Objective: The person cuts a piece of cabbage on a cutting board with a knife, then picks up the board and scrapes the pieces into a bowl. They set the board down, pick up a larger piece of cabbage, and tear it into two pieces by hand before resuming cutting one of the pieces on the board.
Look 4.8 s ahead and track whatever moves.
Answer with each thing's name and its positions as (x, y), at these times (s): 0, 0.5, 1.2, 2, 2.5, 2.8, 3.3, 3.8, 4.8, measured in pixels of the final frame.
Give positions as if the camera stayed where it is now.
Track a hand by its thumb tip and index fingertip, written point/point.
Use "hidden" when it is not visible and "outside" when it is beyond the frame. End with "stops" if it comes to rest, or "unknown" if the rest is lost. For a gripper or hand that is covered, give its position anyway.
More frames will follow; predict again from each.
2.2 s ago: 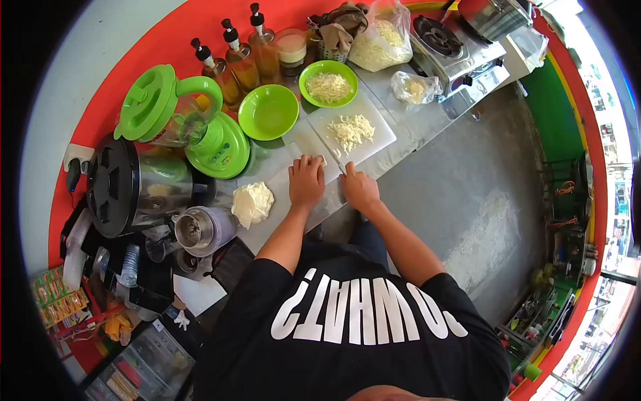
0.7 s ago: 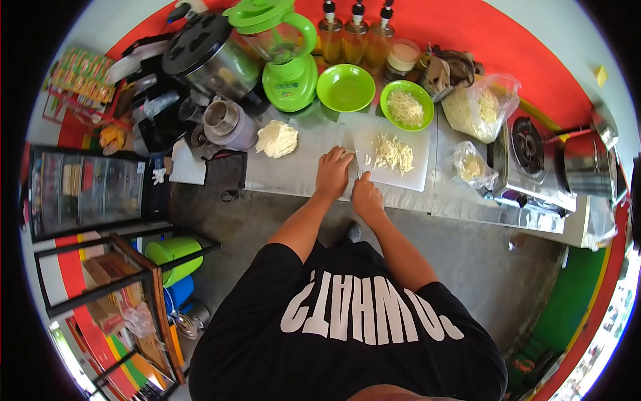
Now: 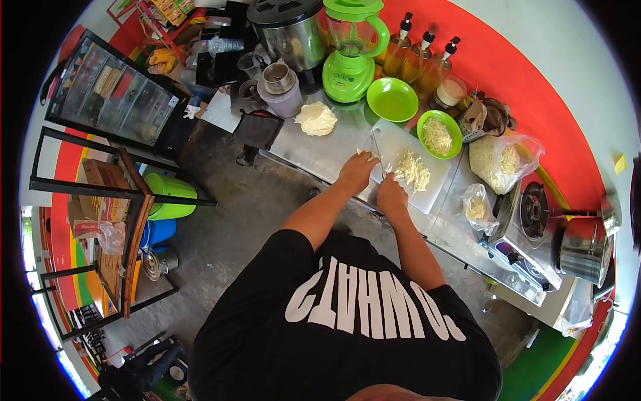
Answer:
left hand: (362, 174)/(375, 161) (361, 175)/(375, 162) (357, 173)/(373, 164) (356, 172)/(371, 161) (367, 165)/(373, 162) stops
right hand: (385, 186)/(390, 182) (380, 188)/(385, 185) (380, 188)/(386, 185) (376, 183)/(383, 183) (378, 185)/(387, 190) (371, 187)/(381, 192) (367, 184)/(375, 190) (368, 185)/(376, 189) (372, 180)/(378, 181)

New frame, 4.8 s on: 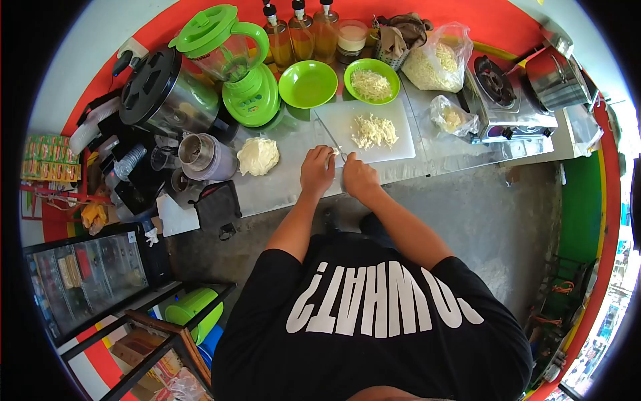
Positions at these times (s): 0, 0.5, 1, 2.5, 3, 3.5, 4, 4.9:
kitchen knife: (333, 139) (333, 147) (331, 143) (330, 150) (367, 148) (348, 149) (341, 151) (335, 139)
left hand: (333, 157)/(331, 152) (331, 155)/(331, 151) (329, 156)/(328, 153) (328, 155)/(327, 152) (331, 158)/(330, 153) (329, 170)/(338, 157) stops
right hand: (348, 168)/(353, 165) (349, 175)/(354, 170) (348, 172)/(352, 166) (346, 176)/(350, 170) (381, 177)/(390, 173) (363, 178)/(372, 175) (356, 179)/(362, 175) (354, 179)/(357, 164)

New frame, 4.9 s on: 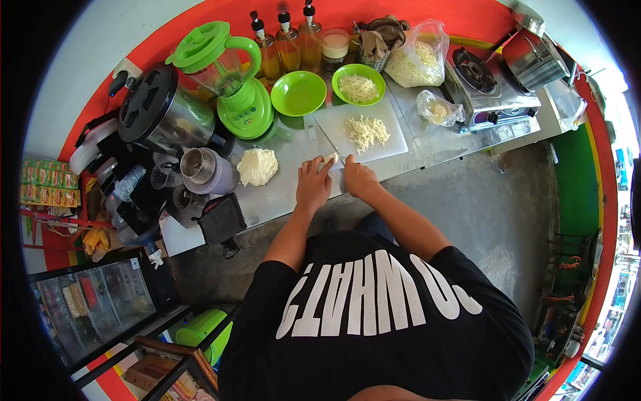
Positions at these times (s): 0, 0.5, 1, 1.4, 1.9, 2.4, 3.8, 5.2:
kitchen knife: (330, 142) (332, 146) (330, 147) (328, 144) (325, 144) (327, 150) (326, 150) (324, 158)
small cabbage piece: (332, 158) (330, 158) (328, 160) (326, 157) (328, 159) (327, 162) (325, 162) (322, 168)

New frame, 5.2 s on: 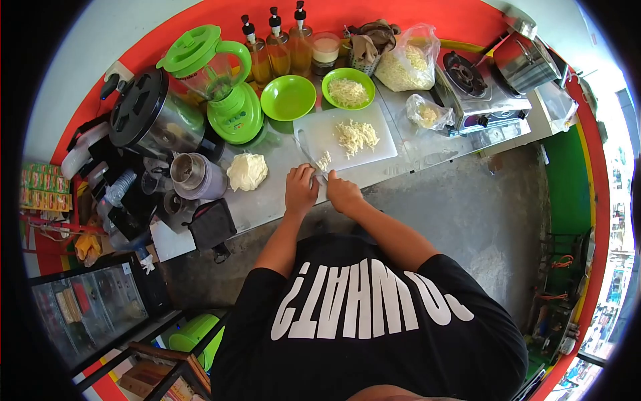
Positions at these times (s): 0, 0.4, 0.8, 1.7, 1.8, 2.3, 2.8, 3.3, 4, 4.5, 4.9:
kitchen knife: (314, 162) (345, 143) (339, 151) (335, 153) (337, 159) (333, 151) (333, 154) (331, 149) stops
small cabbage piece: (311, 172) (320, 163) (330, 158) (329, 153) (328, 153) stops
left hand: (315, 178)/(314, 171) (321, 170)/(322, 164) (327, 160)/(329, 160) (326, 156)/(327, 156) (325, 156)/(327, 156) (323, 157)/(327, 156) (325, 156)/(328, 155) (328, 155)/(328, 154) stops
right hand: (335, 190)/(337, 176) (363, 177)/(366, 169) (350, 176)/(360, 174) (344, 180)/(353, 178) (344, 183)/(352, 182) (347, 179)/(350, 175) (348, 183)/(352, 179) (348, 176)/(351, 171) stops

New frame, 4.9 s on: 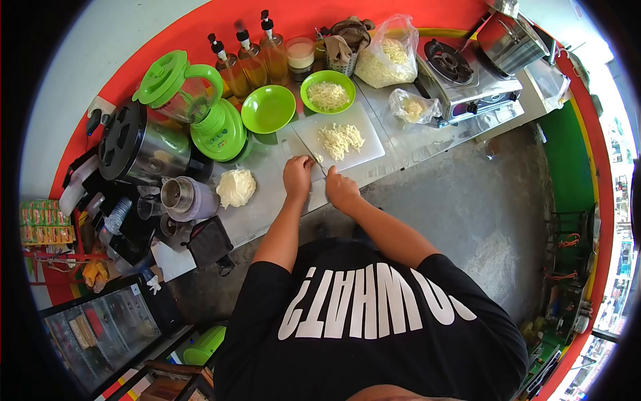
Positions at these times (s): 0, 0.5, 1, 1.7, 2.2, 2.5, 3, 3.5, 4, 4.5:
kitchen knife: (314, 157) (314, 158) (321, 162) (344, 156) (350, 154) (343, 160) (349, 150) (324, 155) (325, 176) (348, 167)
cabbage leaf piece: hidden hidden hidden hidden hidden hidden hidden (229, 181) (227, 179) (295, 163)
left hand: (311, 161)/(309, 161) (311, 162)/(310, 162) (302, 183)/(298, 173) (309, 189)/(304, 187) (311, 177)/(304, 169) (310, 186)/(302, 174) (308, 194)/(302, 188) (244, 194)/(235, 183) (235, 190)/(230, 183) (292, 166)/(290, 159)
right hand: (333, 184)/(335, 177) (335, 188)/(337, 180) (338, 184)/(345, 181) (364, 177)/(368, 173) (375, 167)/(376, 164) (371, 167)/(371, 165) (375, 160)/(375, 156) (350, 185)/(348, 174) (342, 203)/(343, 197) (363, 191)/(365, 182)

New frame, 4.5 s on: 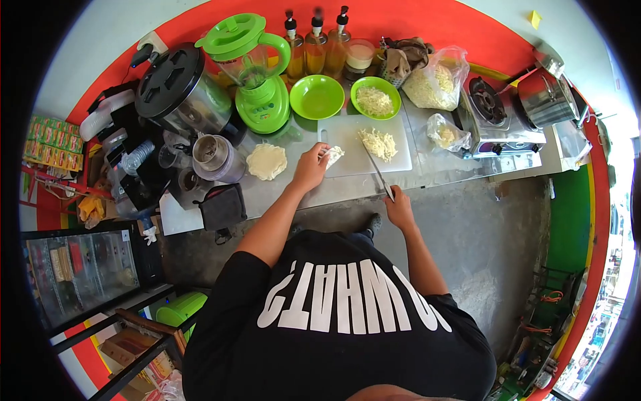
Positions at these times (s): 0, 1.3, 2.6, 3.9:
kitchen knife: (378, 171) (357, 148) (361, 154) (355, 153)
cabbage leaf piece: (333, 154) (350, 157) stops
left hand: (329, 157)/(329, 149) (353, 162)/(354, 154) (353, 156)/(353, 154) (350, 156)/(351, 156)
right hand: (385, 197)/(389, 190) (368, 173)/(371, 172) (371, 177)/(378, 176) (366, 177)/(369, 175)

